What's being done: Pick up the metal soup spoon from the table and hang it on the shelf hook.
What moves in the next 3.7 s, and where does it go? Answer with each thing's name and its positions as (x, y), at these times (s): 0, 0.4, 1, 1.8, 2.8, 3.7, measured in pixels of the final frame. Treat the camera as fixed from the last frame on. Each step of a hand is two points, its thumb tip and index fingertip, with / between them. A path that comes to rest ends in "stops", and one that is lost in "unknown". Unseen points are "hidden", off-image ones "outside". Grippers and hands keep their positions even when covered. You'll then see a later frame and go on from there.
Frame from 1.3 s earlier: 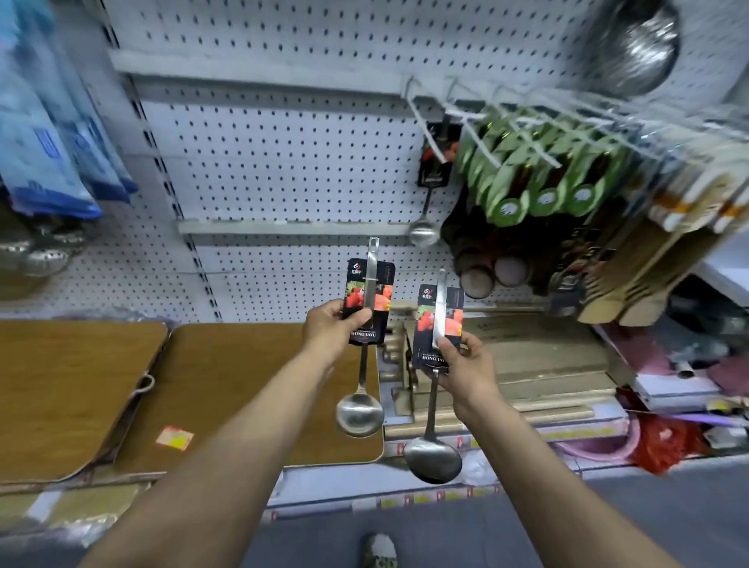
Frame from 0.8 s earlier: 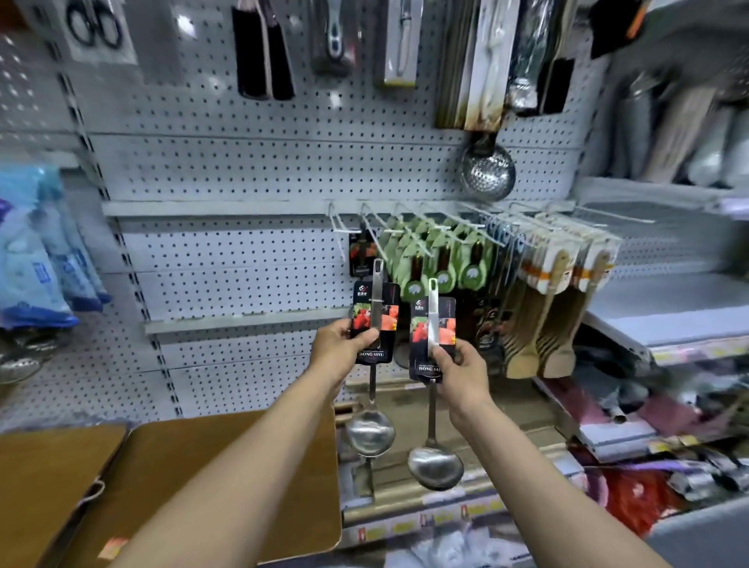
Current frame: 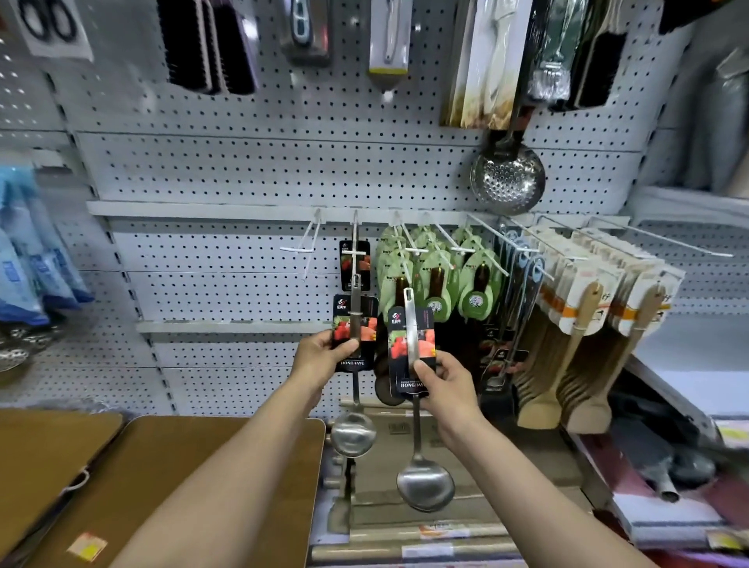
metal soup spoon with black label card: (355, 367) (349, 346) (352, 304) stops
metal soup spoon with black label card: (417, 396) (397, 379) (394, 367) (371, 380) (357, 336) (353, 321)
left hand: (356, 346)/(357, 335) (351, 325)/(350, 316) (354, 296)/(353, 289) (363, 309)/(362, 315) (358, 290)/(354, 286) (354, 289)/(347, 284)
right hand: (414, 362)/(412, 356) (396, 350)/(393, 344) (396, 344)/(393, 336) (370, 352)/(369, 342) (358, 320)/(353, 326) (352, 316)/(358, 322)

